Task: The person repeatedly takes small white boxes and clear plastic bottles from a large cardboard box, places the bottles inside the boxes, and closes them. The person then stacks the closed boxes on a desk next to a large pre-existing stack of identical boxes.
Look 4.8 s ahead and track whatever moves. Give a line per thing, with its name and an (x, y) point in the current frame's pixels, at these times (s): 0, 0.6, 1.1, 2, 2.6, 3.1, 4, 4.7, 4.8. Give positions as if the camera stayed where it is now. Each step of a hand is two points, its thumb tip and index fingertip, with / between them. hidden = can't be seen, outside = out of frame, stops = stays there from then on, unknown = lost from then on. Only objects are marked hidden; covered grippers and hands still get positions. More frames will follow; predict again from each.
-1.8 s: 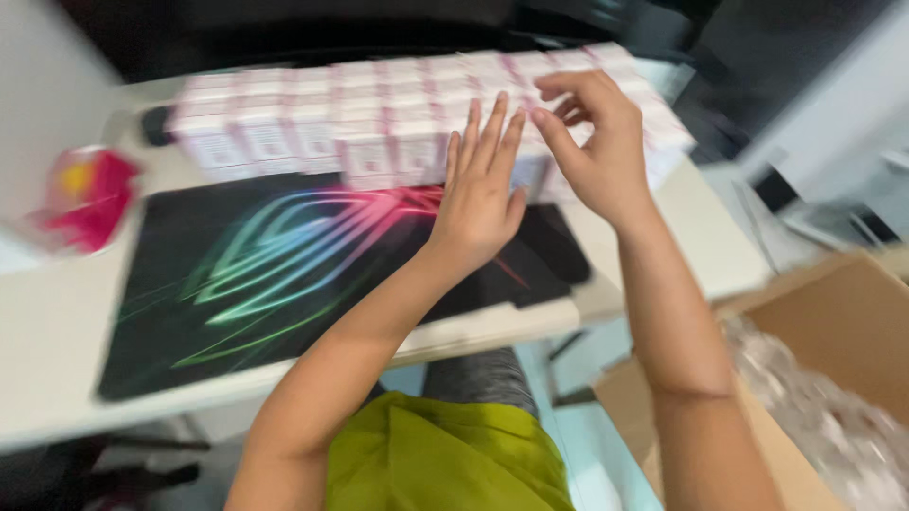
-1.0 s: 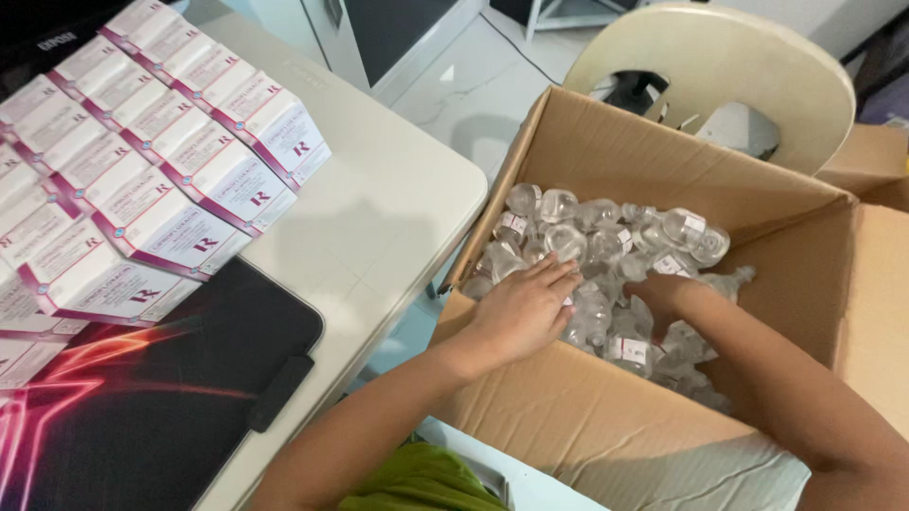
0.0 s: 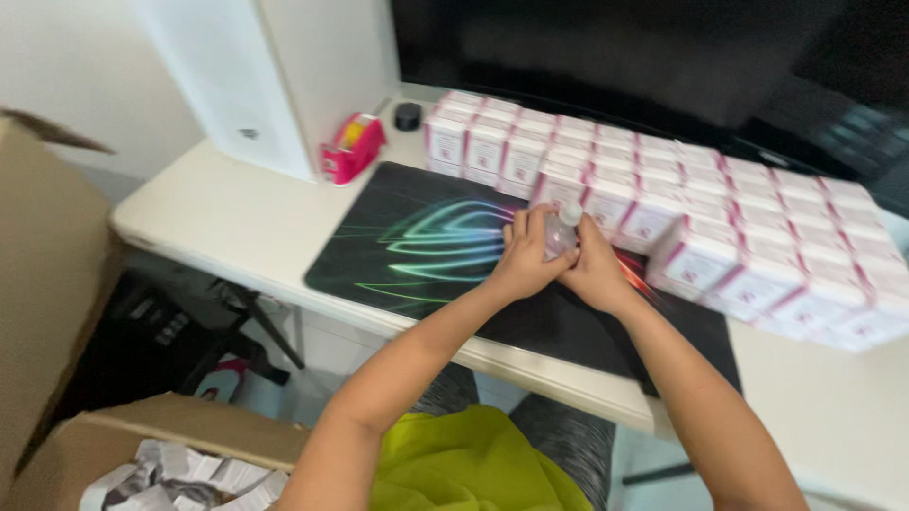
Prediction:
clear plastic bottle: (560, 233) (488, 237) hidden hidden hidden hidden (497, 228) stops
small white and pink carton: hidden hidden hidden outside outside (181, 481) (605, 151) (629, 186) (622, 182)
folded paper leaflet: hidden hidden hidden hidden hidden hidden (502, 280) (552, 278) (552, 278)
left hand: (576, 258)/(553, 205) (417, 260)/(391, 205) outside outside outside outside (489, 317)/(504, 296) (615, 251)/(578, 144) (620, 234)/(574, 132)
right hand: (547, 268)/(567, 221) (462, 237)/(490, 151) (122, 329)/(51, 266) (22, 331)/(17, 337) outside (214, 448)/(217, 430) (646, 168)/(689, 139) (660, 199)/(686, 202) (649, 204)/(674, 200)

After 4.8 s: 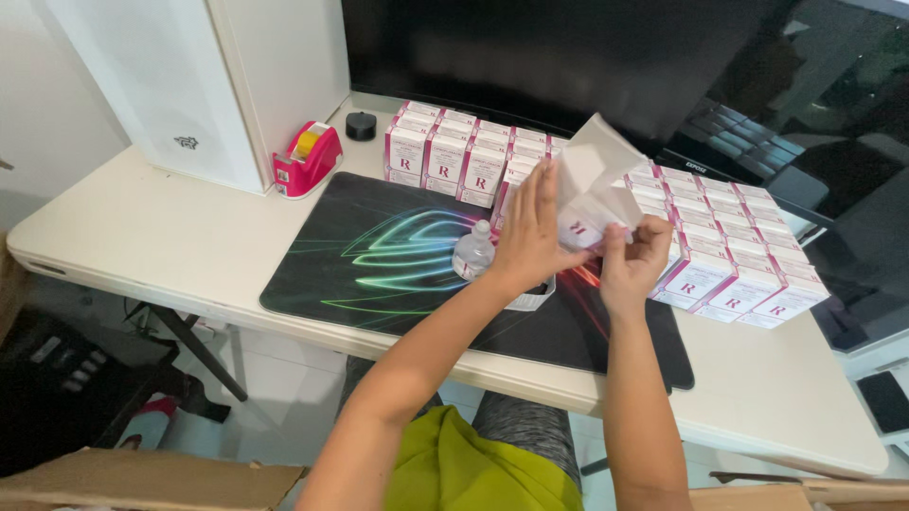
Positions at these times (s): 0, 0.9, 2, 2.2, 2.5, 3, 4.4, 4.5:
clear plastic bottle: (474, 253) (474, 253) (474, 253) (474, 253) (474, 253) (474, 253) (491, 257) (504, 260)
small white and pink carton: (589, 206) (572, 235) (558, 241) (558, 239) (556, 232) (573, 190) (425, 208) (425, 208)
folded paper leaflet: (531, 298) (531, 298) (531, 298) (531, 298) (531, 298) (531, 298) (528, 277) (526, 277)
left hand: (590, 254)/(547, 161) (568, 270)/(555, 223) (564, 265)/(537, 210) (560, 265)/(532, 207) (559, 260)/(523, 197) (561, 256)/(514, 181) (504, 287)/(487, 235) (515, 290)/(503, 239)
right hand: (614, 225)/(635, 221) (615, 221)/(626, 200) (580, 234)/(585, 230) (571, 240)/(572, 233) (569, 246)/(578, 229) (585, 237)/(617, 206) (535, 272)/(533, 256) (530, 262)/(523, 244)

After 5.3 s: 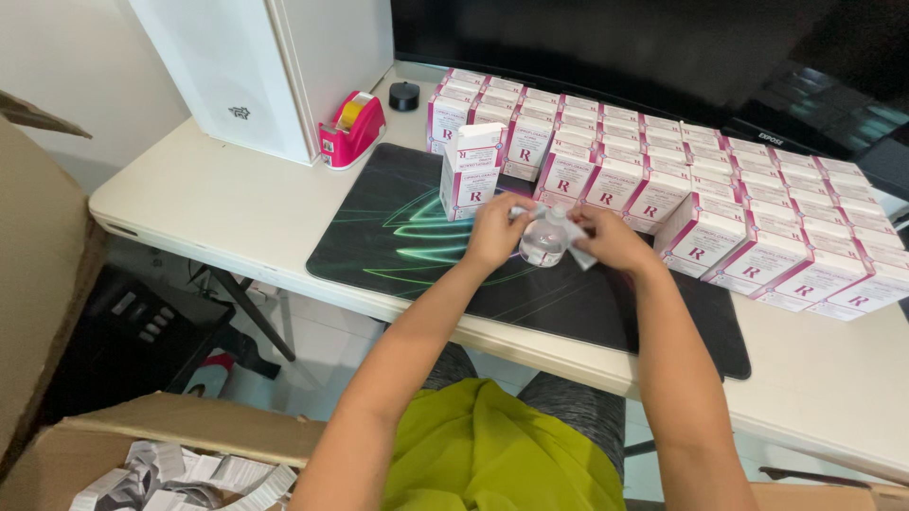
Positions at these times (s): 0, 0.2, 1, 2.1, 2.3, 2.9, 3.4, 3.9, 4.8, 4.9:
clear plastic bottle: (544, 240) (544, 240) (544, 240) (542, 230) (536, 225) (538, 218) (624, 167) (548, 202) (537, 204) (535, 203)
small white and pink carton: (470, 179) (470, 179) (470, 179) (470, 179) (470, 179) (470, 179) (515, 201) stops
folded paper leaflet: (565, 227) (551, 199) (549, 199) (543, 245) (535, 241) (528, 233) (599, 169) (523, 208) stops
left hand: (531, 214)/(531, 203) (517, 198)/(515, 184) (514, 193)/(518, 187) (529, 253)/(522, 250) (516, 251)/(518, 250) (461, 189)/(435, 161) (486, 213)/(515, 189) (490, 208)/(501, 187) (502, 233)/(514, 195) (503, 233)/(513, 194)
right hand: (574, 240)/(567, 214) (584, 207)/(586, 196) (594, 199)/(586, 193) (561, 249)/(572, 245) (545, 253)/(566, 238) (529, 239)/(555, 202) (608, 190)/(630, 167) (534, 224)/(551, 185) (521, 232)/(547, 181) (520, 231)/(545, 182)

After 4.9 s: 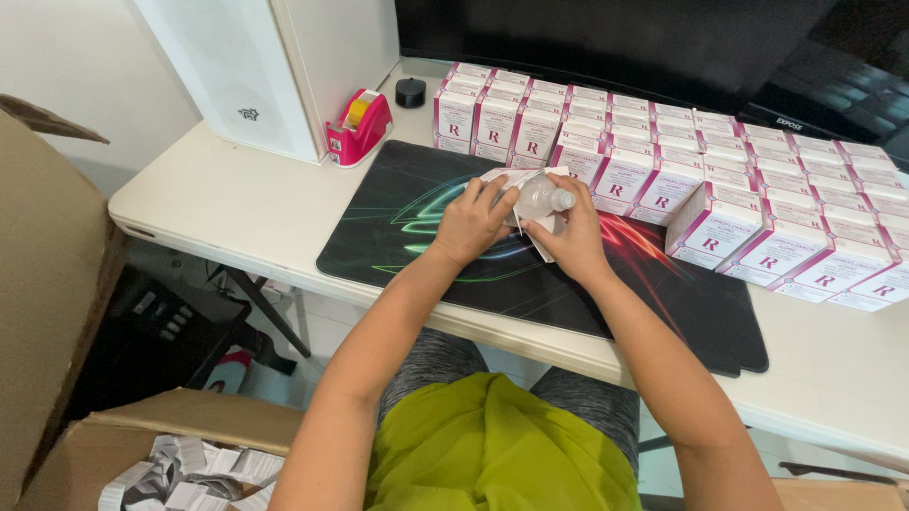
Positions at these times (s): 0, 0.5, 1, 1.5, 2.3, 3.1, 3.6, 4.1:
clear plastic bottle: (540, 197) (544, 206) (539, 218) (538, 215) (527, 206) hidden hidden (531, 204)
small white and pink carton: (514, 194) (516, 195) (518, 201) (540, 203) (546, 215) (545, 207) (538, 204) (540, 212)
left hand: (508, 228)/(517, 188) (507, 230)/(519, 193) (516, 224)/(533, 213) (512, 232)/(522, 201) (513, 229)/(510, 193) (514, 229)/(518, 206) (504, 227)/(523, 202) (514, 227)/(507, 187)
right hand: (525, 226)/(549, 176) (526, 225)/(548, 188) (528, 225)/(549, 207) (528, 226)/(543, 204) (545, 215)/(545, 201) (521, 232)/(523, 211) (527, 229)/(527, 213) (571, 195)/(581, 180)

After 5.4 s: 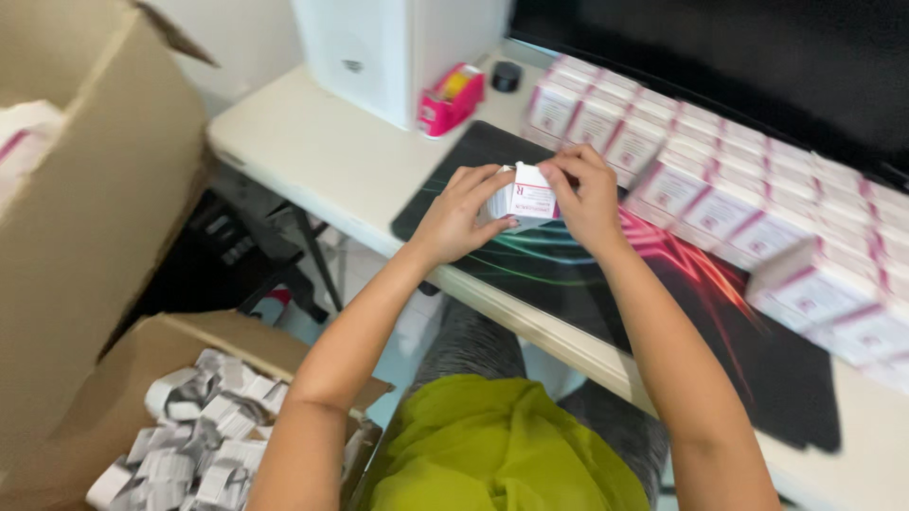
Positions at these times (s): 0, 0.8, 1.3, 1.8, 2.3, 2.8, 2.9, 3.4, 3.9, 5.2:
small white and pink carton: (525, 196) (384, 167) (393, 164) (391, 166) (402, 178) (403, 172) (399, 166) (473, 124) (610, 180) (502, 139)
left hand: (513, 226)/(513, 175) (387, 200)/(347, 146) (395, 187)/(356, 139) (401, 189)/(348, 142) (406, 205)/(351, 152) (407, 201)/(380, 153) (406, 194)/(378, 149) (474, 159)/(458, 99) (592, 207)/(594, 144) (506, 172)/(484, 123)
right hand: (545, 168)/(543, 163) (390, 146)/(377, 134) (396, 140)/(394, 135) (393, 130)/(390, 137) (405, 156)/(401, 154) (405, 154)/(409, 147) (404, 148)/(408, 142) (483, 145)/(483, 96) (624, 198)/(625, 146) (512, 165)/(504, 112)

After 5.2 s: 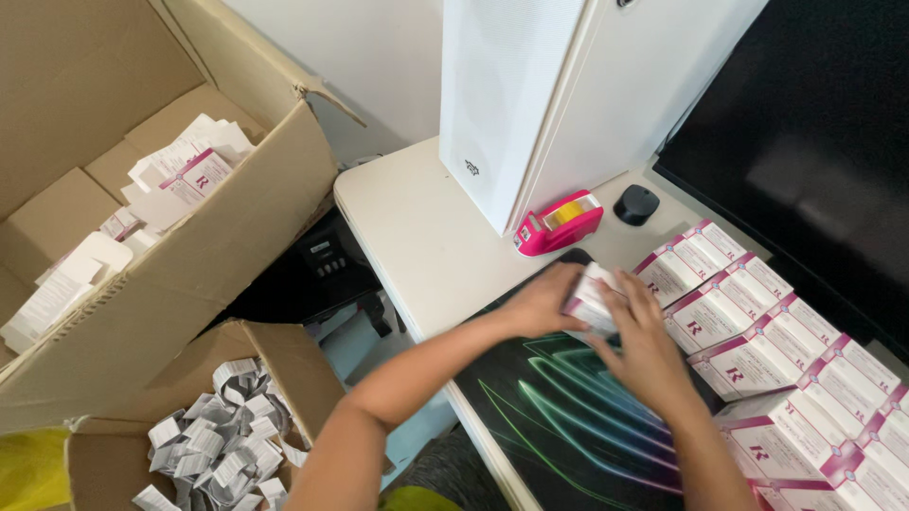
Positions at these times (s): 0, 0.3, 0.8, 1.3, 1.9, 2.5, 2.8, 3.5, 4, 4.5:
small white and pink carton: (594, 299) (542, 284) (517, 302) (539, 297) (555, 305) (708, 374) (756, 398) hidden hidden hidden
left hand: (584, 330)/(584, 268) (524, 301)/(527, 251) (492, 309)/(505, 270) (518, 331)/(518, 272) (530, 340)/(540, 279) (665, 405)/(692, 343) (712, 413)/(731, 359) outside outside outside
right hand: (590, 337)/(604, 282) (543, 319)/(569, 263) (527, 332)/(550, 291) (586, 290)/(556, 292) (604, 287)/(566, 283) (707, 391)/(742, 363) (740, 437)/(775, 402) outside outside outside

